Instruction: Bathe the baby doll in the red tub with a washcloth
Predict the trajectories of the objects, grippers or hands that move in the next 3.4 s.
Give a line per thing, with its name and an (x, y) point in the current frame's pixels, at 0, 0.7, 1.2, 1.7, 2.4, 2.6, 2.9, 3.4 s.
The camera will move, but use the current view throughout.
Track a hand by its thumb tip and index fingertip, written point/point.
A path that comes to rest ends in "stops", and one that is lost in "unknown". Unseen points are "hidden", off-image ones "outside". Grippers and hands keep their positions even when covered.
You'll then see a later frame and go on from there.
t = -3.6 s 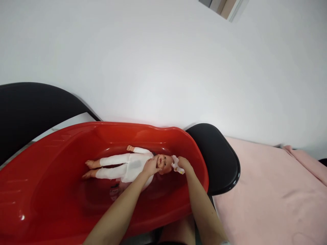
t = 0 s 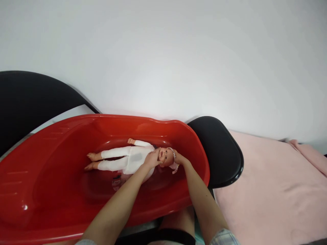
small white patterned washcloth: (174, 162) (173, 160) (172, 164) (172, 168) (169, 168) (168, 171) hidden hidden
right hand: (165, 157)/(168, 151) (172, 154)/(167, 148) unknown

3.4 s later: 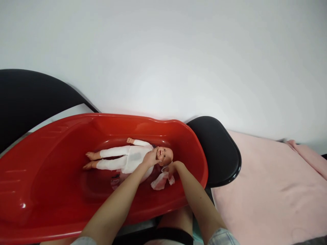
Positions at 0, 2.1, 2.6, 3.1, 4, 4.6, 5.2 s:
small white patterned washcloth: hidden (156, 182) (150, 173) (144, 165) (153, 147) (152, 156) (152, 146)
left hand: (161, 161)/(160, 148) (159, 162)/(157, 160) unknown

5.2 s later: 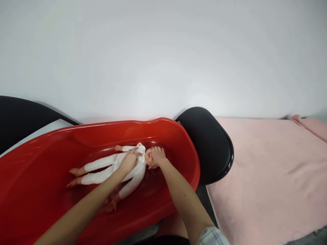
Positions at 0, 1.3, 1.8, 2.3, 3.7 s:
small white patterned washcloth: (139, 150) (143, 163) (144, 157) (144, 152) (142, 151)
left hand: (135, 158)/(142, 155) (141, 171)/(145, 160) unknown

